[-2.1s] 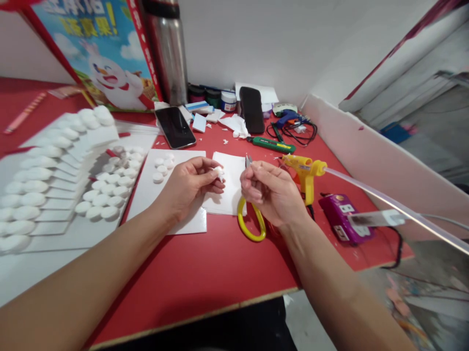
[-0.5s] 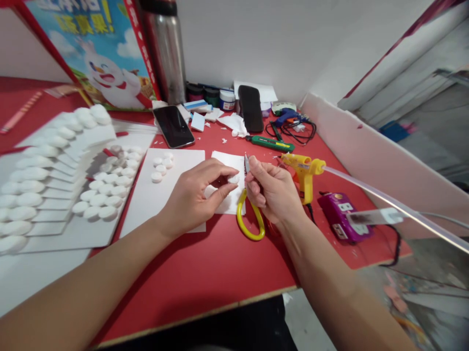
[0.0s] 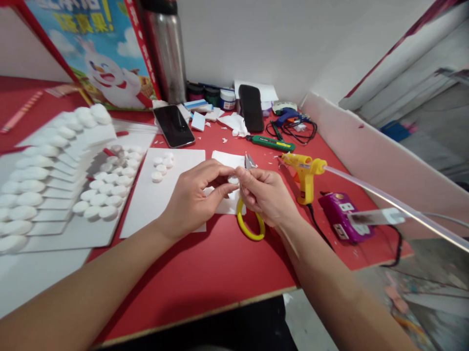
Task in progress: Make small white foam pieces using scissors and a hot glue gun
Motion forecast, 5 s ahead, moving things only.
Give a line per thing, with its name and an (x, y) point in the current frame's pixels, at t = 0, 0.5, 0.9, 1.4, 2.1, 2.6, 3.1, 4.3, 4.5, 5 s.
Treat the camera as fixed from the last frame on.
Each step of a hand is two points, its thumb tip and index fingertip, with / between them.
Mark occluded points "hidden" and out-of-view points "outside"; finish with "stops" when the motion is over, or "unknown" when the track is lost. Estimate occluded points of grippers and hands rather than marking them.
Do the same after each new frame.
small white foam piece: (233, 180) (230, 176) (227, 171) (233, 180) (227, 177) (230, 177) (235, 181) (233, 179) (227, 177) (225, 175)
left hand: (237, 183)/(241, 177) (234, 181)/(233, 176) (232, 172)/(231, 162) (236, 184)/(243, 164) (237, 182)/(238, 162) (235, 181)/(239, 155) (240, 185)/(247, 160) (236, 183)/(250, 170) (230, 180)/(244, 167) (227, 178)/(240, 165)
right hand: (236, 165)/(248, 193) (246, 158)/(255, 190) (248, 161)/(250, 162) (248, 164)/(243, 176) (236, 183)/(221, 172) (260, 161)/(260, 165) (266, 148)/(256, 182) (260, 161)/(262, 152) (255, 168)/(258, 154) (259, 173)/(261, 174)

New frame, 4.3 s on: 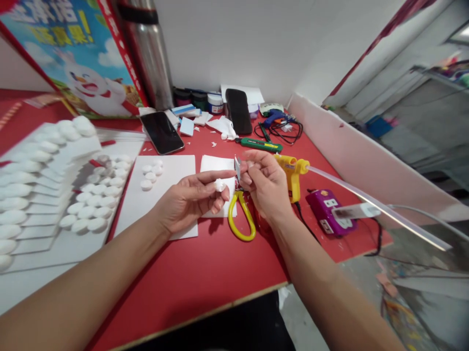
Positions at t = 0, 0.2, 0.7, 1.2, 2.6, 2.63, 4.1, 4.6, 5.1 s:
small white foam piece: (220, 184) (214, 182) (212, 180) (211, 179) (215, 174) (214, 174) (214, 182) (218, 186) (222, 181)
yellow-handled scissors: (241, 196) (241, 196) (241, 196) (241, 196) (246, 207) (245, 207) (243, 212) (246, 216) (270, 198)
left hand: (222, 188)/(236, 174) (216, 185)/(230, 171) (214, 183)/(227, 170) (214, 184)/(224, 171) (214, 179)/(213, 171) (214, 179)/(214, 171) (216, 188)/(215, 185) (219, 187)/(218, 184) (220, 188)/(224, 173)
right hand: (246, 165)/(248, 156) (242, 171)/(244, 158) (245, 176)/(247, 177) (247, 162)/(243, 184) (228, 235)/(243, 193) (228, 235)/(243, 192) (236, 223)/(241, 199) (238, 224)/(243, 205) (253, 204)/(265, 188)

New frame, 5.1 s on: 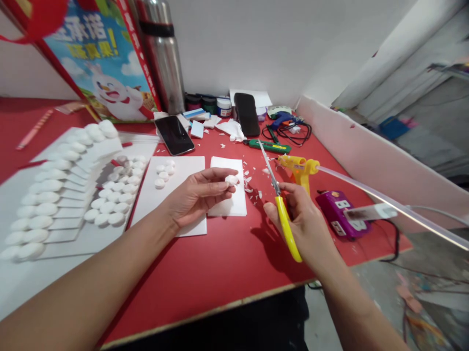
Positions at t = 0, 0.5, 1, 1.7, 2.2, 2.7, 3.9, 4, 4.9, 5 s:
small white foam piece: (232, 180) (228, 178) (230, 177) (231, 182) (232, 183) (230, 181) (227, 174) (226, 175) (216, 169) (218, 171)
yellow-handled scissors: (279, 198) (272, 198) (273, 201) (256, 206) (257, 207) (266, 195) (257, 205) stops
left hand: (230, 187)/(234, 173) (227, 178)/(232, 171) (232, 181)/(231, 170) (234, 185)/(234, 180) (234, 185)/(236, 180) (235, 189)/(234, 176) (231, 176)/(230, 171) (230, 177)/(230, 173) (224, 171)/(225, 166) (226, 174)/(227, 169)
right hand: (262, 203)/(274, 189) (254, 205)/(268, 190) (255, 211)/(264, 191) (237, 225)/(254, 193) (245, 218)/(255, 196) (265, 201)/(271, 196) (225, 179)/(231, 179) (225, 180)/(230, 181) (238, 157)/(232, 165) (229, 166)/(227, 170)

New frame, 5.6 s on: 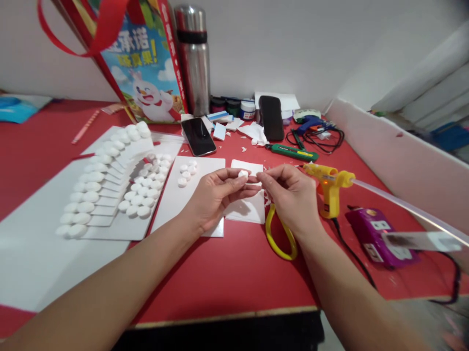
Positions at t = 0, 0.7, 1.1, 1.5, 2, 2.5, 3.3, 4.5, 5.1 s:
small white foam piece: (243, 175) (195, 171) (201, 175) stops
white paper sheet: (245, 198) (245, 198) (245, 198) (245, 198) (245, 198) (245, 198) (245, 198) (245, 187) (276, 162)
left hand: (253, 178)/(251, 175) (201, 173)/(201, 171) (199, 174)/(198, 175) (263, 193)/(249, 192) (259, 190)/(240, 200) (258, 188)/(256, 198) (253, 179)/(253, 186) (235, 176)/(241, 169) (243, 169)/(238, 163)
right hand: (259, 174)/(262, 181) (256, 169)/(265, 186) (253, 173)/(262, 185) (246, 177)/(260, 190) (250, 178)/(257, 203) (247, 184)/(252, 196) (263, 175)/(257, 176) (246, 198)/(245, 207) (296, 156)/(293, 161)

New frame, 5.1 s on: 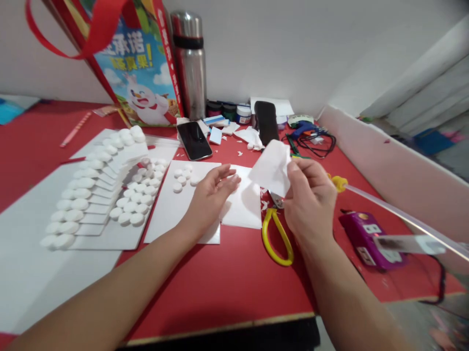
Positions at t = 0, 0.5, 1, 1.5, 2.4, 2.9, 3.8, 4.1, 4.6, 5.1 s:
white paper sheet: (271, 169) (258, 202) (244, 209) (252, 198) (243, 182) (271, 178) (242, 194) (244, 197) (255, 205) (247, 205)
left hand: (239, 175)/(234, 168) (241, 186)/(234, 165) (234, 178)/(228, 163) (231, 172)/(235, 172) (230, 174)/(224, 161) (232, 171)/(235, 154) (234, 172)/(233, 173) (230, 170)/(226, 177) (226, 172)/(229, 169) (218, 171)/(221, 173)
right hand: (291, 163)/(288, 168) (278, 157)/(255, 175) (243, 193)/(243, 190) (250, 178)/(252, 189) (273, 176)/(264, 152) (276, 170)/(278, 187) (248, 188)/(244, 179) (249, 189)/(242, 175) (258, 182)/(251, 172) (256, 187)/(246, 183)

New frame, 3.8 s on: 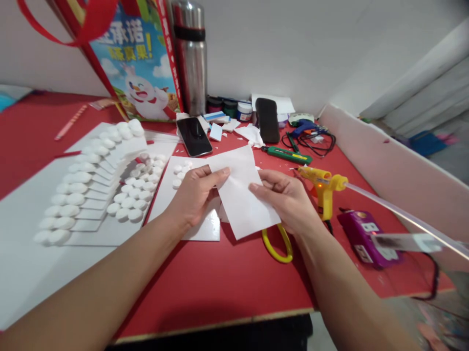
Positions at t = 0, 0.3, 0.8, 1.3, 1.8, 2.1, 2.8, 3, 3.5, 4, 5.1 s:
white paper sheet: (243, 191) (245, 194) (255, 203) (248, 202) (245, 191) (250, 196) (250, 201) (248, 202) (259, 228) (257, 221) (264, 206)
left hand: (235, 169)/(234, 170) (231, 166)/(227, 174) (227, 169)/(230, 165) (219, 167)/(222, 169) (230, 172)/(224, 153) (240, 181)/(237, 164) (227, 179)/(234, 174) (217, 173)/(220, 174) (240, 195)/(241, 199) (242, 195)/(235, 191) (235, 170)/(233, 191)
right hand: (250, 185)/(244, 176) (251, 186)/(243, 171) (259, 179)/(252, 169) (258, 184)/(247, 180) (263, 171)/(255, 160) (247, 186)/(248, 184) (250, 195)/(256, 189) (258, 198)/(261, 187) (238, 194)/(230, 201) (232, 196)/(237, 205) (240, 183)/(242, 191)

